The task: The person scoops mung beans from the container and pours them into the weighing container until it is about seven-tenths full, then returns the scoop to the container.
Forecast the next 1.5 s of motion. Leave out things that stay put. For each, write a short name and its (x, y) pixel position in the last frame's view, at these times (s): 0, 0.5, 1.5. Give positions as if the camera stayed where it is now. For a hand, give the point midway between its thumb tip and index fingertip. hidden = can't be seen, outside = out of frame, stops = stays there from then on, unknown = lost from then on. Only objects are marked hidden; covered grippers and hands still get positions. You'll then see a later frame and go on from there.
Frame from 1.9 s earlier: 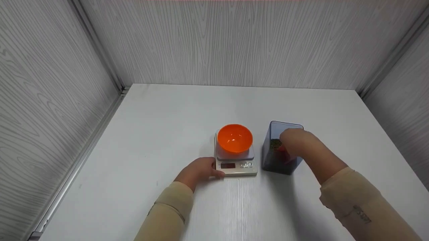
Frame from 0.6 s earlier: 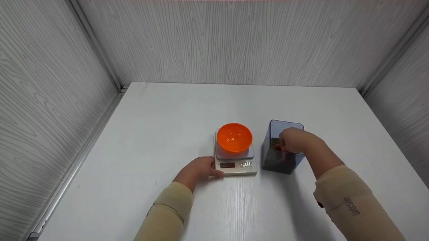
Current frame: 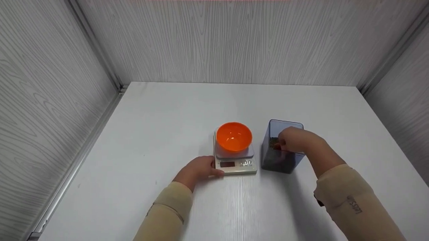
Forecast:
right hand: (280, 145) (285, 140) (295, 141)

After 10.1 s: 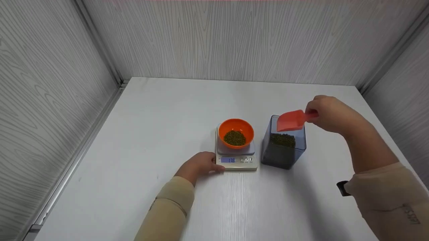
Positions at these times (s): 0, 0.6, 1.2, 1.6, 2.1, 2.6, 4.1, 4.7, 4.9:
red plastic scoop: (293, 120) (286, 133) (284, 139) (283, 140) (280, 140) (278, 141) (285, 139) stops
right hand: (305, 116) (292, 128) (289, 134) (288, 137) (281, 138) (279, 139) (293, 135) (298, 135) (299, 135)

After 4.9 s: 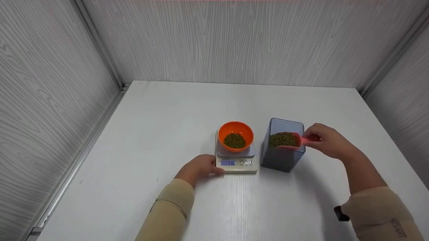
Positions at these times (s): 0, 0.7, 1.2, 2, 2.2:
red plastic scoop: (287, 141) (290, 138) (281, 128) (257, 129) (257, 128)
right hand: (298, 138) (302, 136) (291, 126) (268, 125) (267, 125)

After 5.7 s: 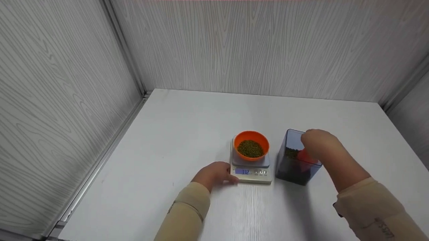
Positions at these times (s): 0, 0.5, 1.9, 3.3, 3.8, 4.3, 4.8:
red plastic scoop: (306, 159) (303, 164) (293, 156) (298, 151) (301, 151) (305, 149) (307, 143)
right hand: (309, 148) (304, 151) (294, 154) (309, 149) (313, 149) (318, 149) (320, 142)

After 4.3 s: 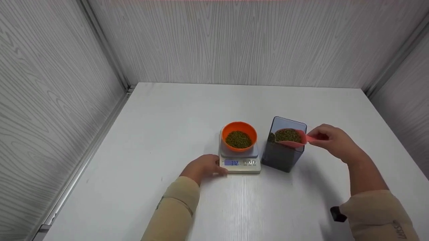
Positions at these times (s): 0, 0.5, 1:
red plastic scoop: (292, 137) (294, 131) (269, 125)
right hand: (305, 136) (306, 130) (281, 124)

